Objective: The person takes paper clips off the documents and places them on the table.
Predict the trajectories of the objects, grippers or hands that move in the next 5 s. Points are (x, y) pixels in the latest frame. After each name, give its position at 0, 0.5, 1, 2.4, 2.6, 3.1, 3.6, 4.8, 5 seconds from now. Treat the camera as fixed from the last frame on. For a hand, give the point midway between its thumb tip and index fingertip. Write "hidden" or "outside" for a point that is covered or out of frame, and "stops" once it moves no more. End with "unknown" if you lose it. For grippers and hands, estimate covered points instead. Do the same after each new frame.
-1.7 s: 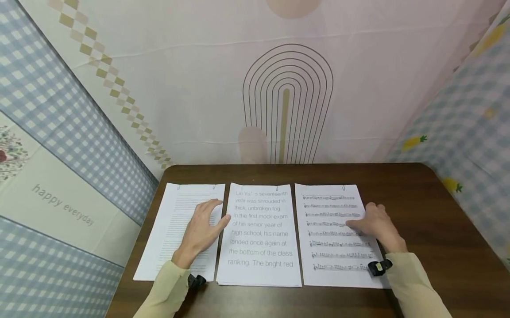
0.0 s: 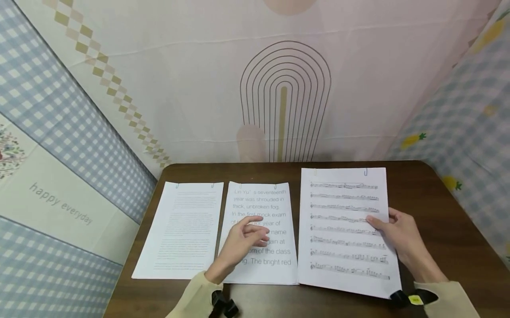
sheet music stack: (347, 228) (311, 247) (297, 259) (297, 263) (297, 263) (300, 265) (302, 267) (295, 267) (295, 267)
blue paper clip: (366, 171) (366, 171) (366, 171) (321, 207) (321, 207) (324, 209) (331, 206) (374, 214) (374, 216)
left hand: (267, 225) (275, 231) (273, 240) (275, 246) (276, 246) (278, 247) (278, 250) (272, 250) (272, 249)
right hand: (370, 213) (336, 231) (322, 245) (320, 207) (320, 208) (323, 208) (332, 205) (373, 211) (373, 213)

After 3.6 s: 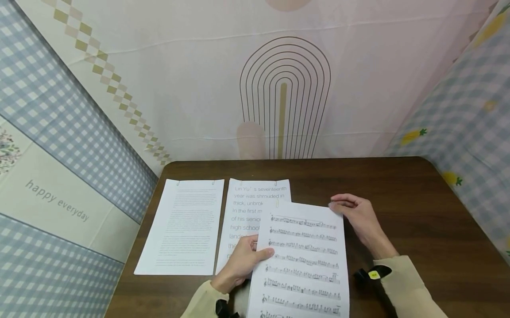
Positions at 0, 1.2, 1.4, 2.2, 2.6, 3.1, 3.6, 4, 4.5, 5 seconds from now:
blue paper clip: (331, 202) (374, 210) (374, 212) stops
yellow paper clip: (277, 205) (277, 205) (277, 205) (277, 205) (277, 205) (277, 205) (277, 205) (277, 205) (277, 205) (289, 202)
right hand: (332, 201) (373, 207) (373, 209) (370, 213) (371, 214) (372, 207) (340, 198) (303, 200) (282, 206) (280, 208)

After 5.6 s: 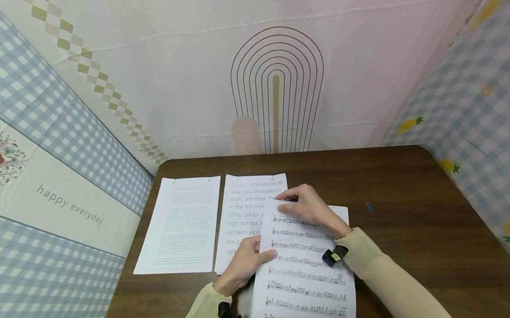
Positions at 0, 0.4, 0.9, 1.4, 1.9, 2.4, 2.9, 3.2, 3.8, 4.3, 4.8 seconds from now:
sheet music stack: (307, 263) (308, 264) (309, 266) (307, 264) (299, 259) stops
yellow paper clip: (279, 202) (280, 202) (284, 197) (294, 190) (316, 185) (349, 188) (374, 198) (377, 203) (374, 206) stops
right hand: (278, 204) (280, 204) (285, 199) (293, 191) (314, 186) (348, 188) (372, 197) (375, 201) (374, 204) (374, 204) (366, 203)

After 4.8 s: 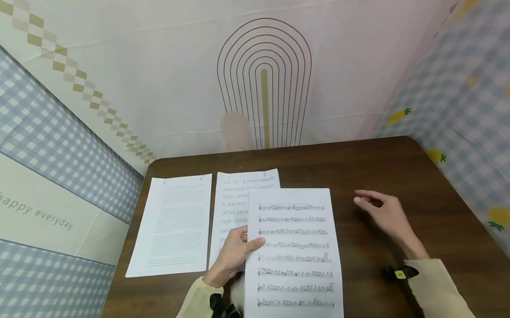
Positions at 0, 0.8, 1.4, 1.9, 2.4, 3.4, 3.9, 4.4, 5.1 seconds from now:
sheet music stack: (292, 249) (297, 230) (312, 218) (325, 212) stops
large-print document stack: (234, 210) (234, 210) (234, 210) (234, 210) (234, 210) (234, 210) (251, 222) (251, 223) (241, 233)
left hand: (269, 236) (272, 218) (262, 214) (233, 214) (222, 214) (222, 213) (224, 220) stops
right hand: (357, 196) (330, 228) (342, 218) (353, 211) (355, 211) (359, 216) (360, 212) (345, 207) (321, 202)

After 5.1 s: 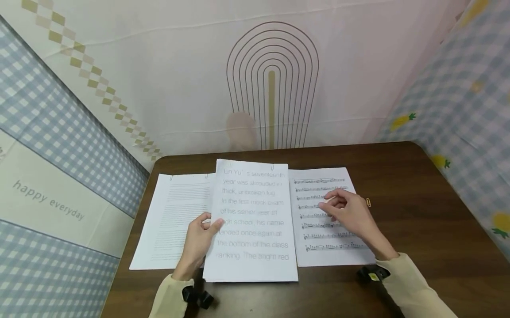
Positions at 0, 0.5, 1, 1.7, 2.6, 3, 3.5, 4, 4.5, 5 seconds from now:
large-print document stack: (252, 218) (271, 235) (274, 237) (275, 238) (282, 240) (278, 242) (271, 240) stops
green paper clip: (272, 167) (272, 167) (295, 177) (295, 177) (303, 179) (310, 176) (339, 181) (366, 189) (370, 194) (369, 194)
left hand: (225, 220) (241, 233) (246, 237) (247, 239) (253, 243) (250, 244) (245, 242) stops
right hand: (323, 203) (305, 177) (298, 179) (297, 181) (307, 181) (316, 178) (345, 184) (371, 190) (375, 195) (373, 194)

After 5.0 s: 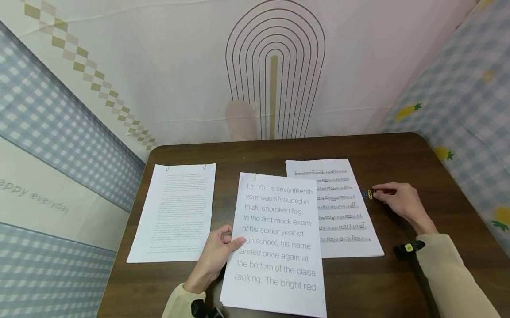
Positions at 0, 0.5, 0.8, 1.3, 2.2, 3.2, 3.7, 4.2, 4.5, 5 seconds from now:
right hand: (376, 190) (376, 191) (375, 191) (379, 186) (317, 167) (264, 180) (262, 181) (263, 180) stops

